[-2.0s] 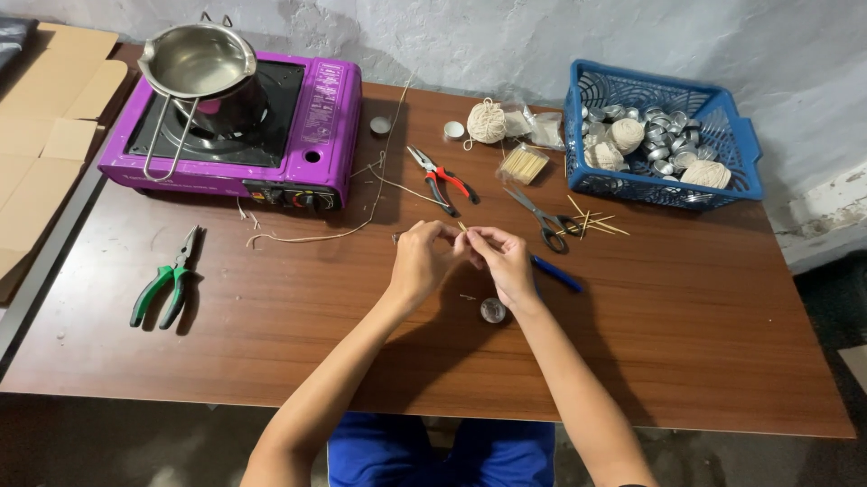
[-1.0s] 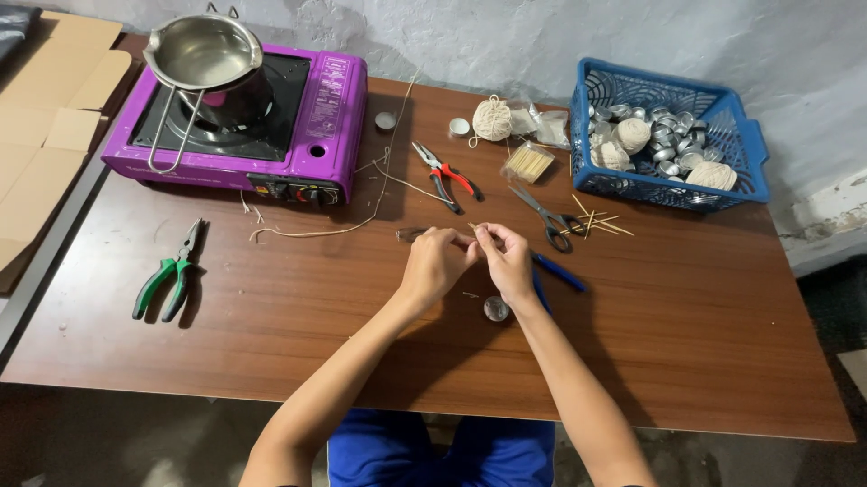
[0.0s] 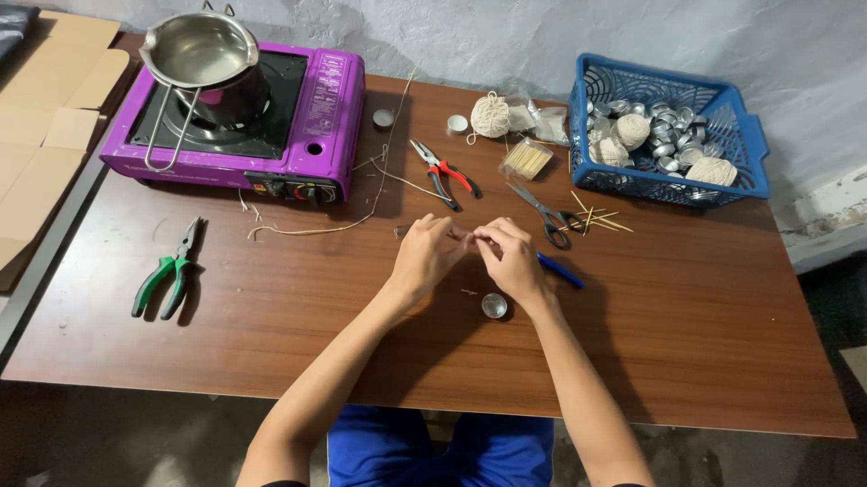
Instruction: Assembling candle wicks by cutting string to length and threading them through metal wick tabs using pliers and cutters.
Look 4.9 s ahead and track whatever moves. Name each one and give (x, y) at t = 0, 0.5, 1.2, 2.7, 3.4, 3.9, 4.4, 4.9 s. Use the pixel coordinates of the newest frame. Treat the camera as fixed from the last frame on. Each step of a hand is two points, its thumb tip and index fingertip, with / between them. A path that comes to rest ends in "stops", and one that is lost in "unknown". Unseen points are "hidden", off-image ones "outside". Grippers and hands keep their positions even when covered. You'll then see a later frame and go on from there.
left hand: (468, 241)/(458, 241) (465, 236)/(462, 232) (464, 234)/(450, 213) (470, 234)/(463, 211) (467, 231)/(466, 219) stops

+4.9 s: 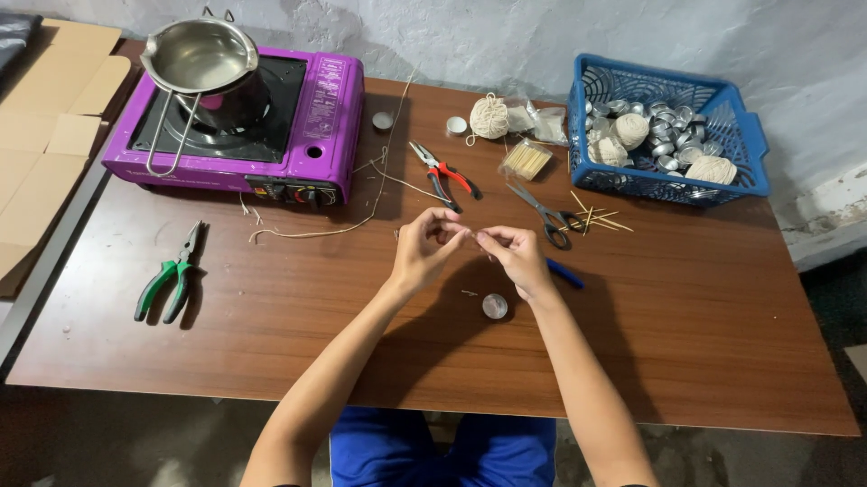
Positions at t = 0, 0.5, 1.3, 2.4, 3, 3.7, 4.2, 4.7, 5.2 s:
paired wooden toothpicks (wick holder): (474, 235) (476, 232) (471, 231) (475, 225) (438, 206) (438, 207) (447, 204) (461, 215) (464, 213)
red and black long-nose pliers: (439, 169) (439, 169) (439, 169) (439, 169) (439, 169) (435, 169) (476, 174) (495, 253) (493, 247)
left hand: (467, 236)/(459, 220) (469, 235)/(462, 220) (463, 234)/(460, 217) (477, 235)/(475, 224) (442, 209)/(445, 205) (440, 215)/(440, 204) (445, 213)/(447, 204) (461, 220)/(460, 211) (464, 221)/(462, 211)
right hand: (475, 233)/(473, 232) (476, 233)/(470, 232) (472, 234)/(470, 229) (476, 228)/(472, 225) (520, 235)/(524, 225) (432, 189)/(447, 182) (487, 165)/(485, 178) (512, 259)/(508, 273) (501, 263)/(503, 267)

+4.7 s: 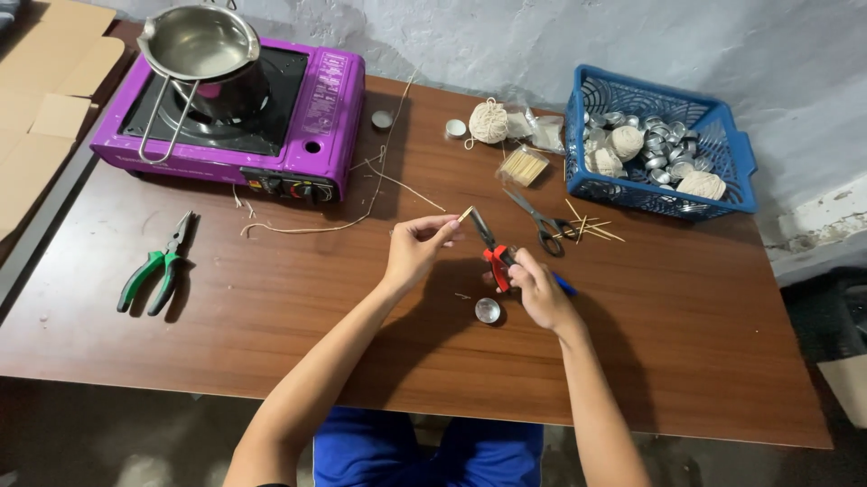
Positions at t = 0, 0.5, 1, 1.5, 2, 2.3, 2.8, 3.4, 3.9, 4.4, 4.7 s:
paired wooden toothpicks (wick holder): (461, 218) (464, 216) (465, 220) (448, 209) (421, 193) (424, 198) (444, 218) (481, 237) (480, 238) (480, 241) (487, 244)
red and black long-nose pliers: (496, 257) (493, 251) (493, 253) (503, 233) (476, 203) stops
short piece of wick: (462, 296) (462, 296) (462, 296) (462, 296) (462, 296) (462, 296) (476, 273) (495, 240) (492, 243) (482, 241) (482, 244)
left hand: (460, 223)/(460, 214) (463, 223)/(461, 214) (462, 225)/(462, 220) (446, 215)/(448, 208) (422, 199)/(425, 198) (429, 204)/(425, 199) (439, 211)/(434, 209) (469, 234)/(464, 230) (472, 235)/(467, 232) (476, 239)/(473, 237) (476, 244)/(471, 239)
right hand: (510, 263)/(506, 277) (499, 267)/(500, 271) (493, 266)/(502, 276) (506, 246)/(514, 249) (470, 215)/(492, 212) (468, 256)/(478, 245) (465, 287)/(467, 280) (493, 242)/(495, 239) (492, 243)/(493, 238) (484, 244)/(485, 238) (480, 248)/(483, 233)

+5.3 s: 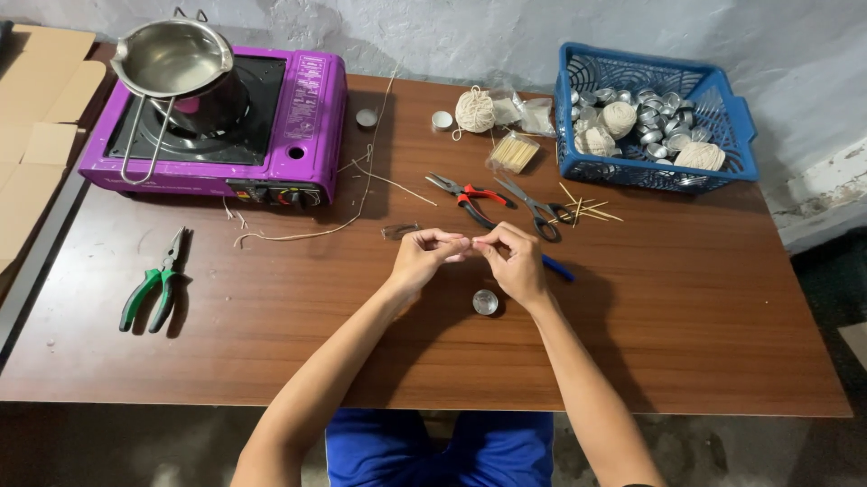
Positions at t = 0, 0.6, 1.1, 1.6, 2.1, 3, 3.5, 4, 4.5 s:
paired wooden toothpicks (wick holder): (473, 242) (478, 246) (491, 294) (487, 310) (486, 310) (486, 304) (486, 304) (486, 304) (515, 296)
short piece of wick: (475, 241) (478, 246) (491, 296) (486, 306) (486, 306) (486, 303) (486, 303) (486, 303) (515, 296)
aluminium tealight cup: (485, 302) (485, 302) (485, 302) (485, 302) (485, 302) (485, 302) (485, 302) (488, 302) (518, 296)
blue-handled cutters: (553, 266) (553, 266) (553, 266) (553, 266) (553, 266) (513, 272) (477, 259) (460, 252) (454, 245)
left hand: (471, 241)/(466, 235) (473, 241)/(471, 233) (483, 281)/(487, 273) (478, 286)/(478, 278) (480, 289)/(480, 276) (458, 265)/(454, 261) (461, 264)/(454, 246) (439, 255)/(439, 239) (429, 251)/(428, 237)
right hand: (474, 241)/(475, 244) (481, 251)/(481, 249) (497, 314)/(496, 312) (488, 321)/(487, 322) (484, 323)/(487, 321) (523, 298)/(527, 256) (503, 302)/(505, 269) (492, 326)/(493, 292) (519, 312)/(521, 288)

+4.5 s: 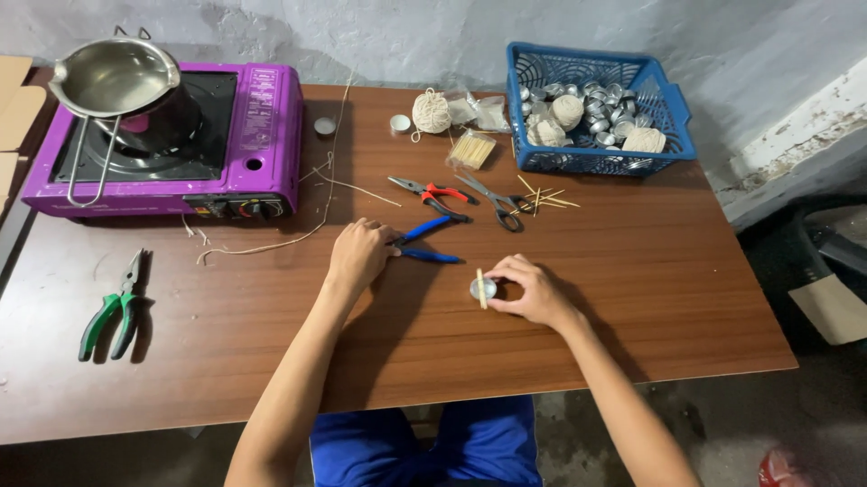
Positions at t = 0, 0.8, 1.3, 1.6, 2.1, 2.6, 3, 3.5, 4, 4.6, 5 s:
paired wooden toothpicks (wick holder): (481, 288) (516, 266) stops
short piece of wick: (481, 288) (516, 266) stops
aluminium tealight cup: (484, 288) (517, 266) stops
black-handled scissors: (496, 200) (493, 201) (475, 204) (463, 203) (463, 203) (463, 203) (463, 203) (463, 203) (463, 203) (475, 206) (466, 208)
bunch of loose toothpicks: (543, 196) (543, 196) (543, 196) (543, 196) (519, 188) (500, 185) (500, 185) (499, 183) (500, 174) stops
left hand: (394, 253)/(392, 239) (392, 255)/(390, 240) (396, 256)/(394, 240) (396, 256)/(394, 240) (396, 256)/(394, 241) (395, 256)/(393, 241) (395, 256)/(393, 242) (394, 256)/(393, 241) (394, 257)/(393, 241) (482, 219)/(487, 199) (470, 221)/(470, 207)
right hand: (485, 303)/(485, 280) (493, 228)/(504, 195) (473, 210)/(479, 203) (483, 200)/(478, 189) (514, 203)/(506, 193) (533, 205)/(531, 195) (526, 194)/(518, 180) (512, 194)/(506, 193) (510, 217)/(508, 209) (516, 224)/(518, 222) (499, 205)/(500, 198)

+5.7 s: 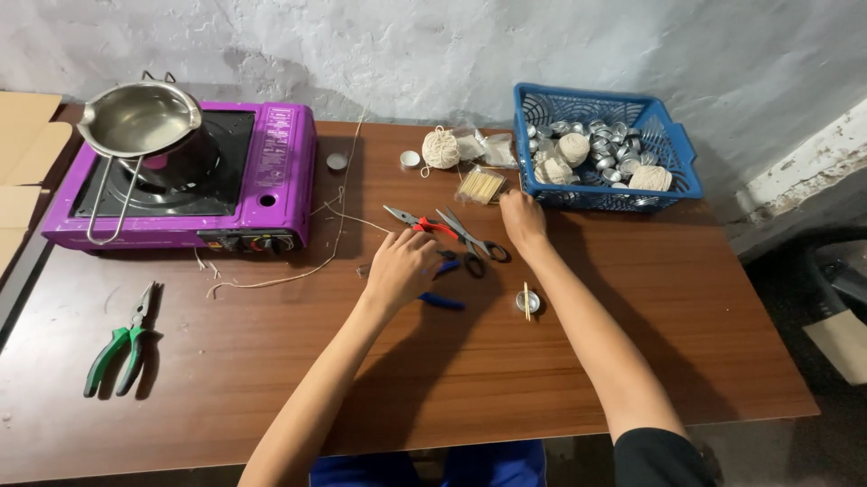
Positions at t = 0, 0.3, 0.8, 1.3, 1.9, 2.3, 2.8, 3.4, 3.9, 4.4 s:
wooden toothpick: hidden hidden hidden hidden hidden hidden (456, 193) (441, 246) (433, 292) (441, 277)
left hand: (437, 267)/(433, 252) (422, 268)/(417, 258) (412, 267)/(410, 256) (411, 267)/(408, 260) (411, 269)/(407, 261) (411, 266)/(406, 260) (410, 269)/(406, 260) (438, 268)/(434, 252) (427, 302)/(428, 294) (446, 287)/(442, 280)
right hand: (513, 205)/(508, 209) (474, 201)/(471, 176) (478, 200)/(469, 204) (467, 202)/(461, 198) (467, 204)/(462, 205) (458, 200)/(461, 204) (457, 200)/(455, 200) (445, 242)/(442, 246) (437, 280)/(433, 281) (440, 276)/(445, 268)

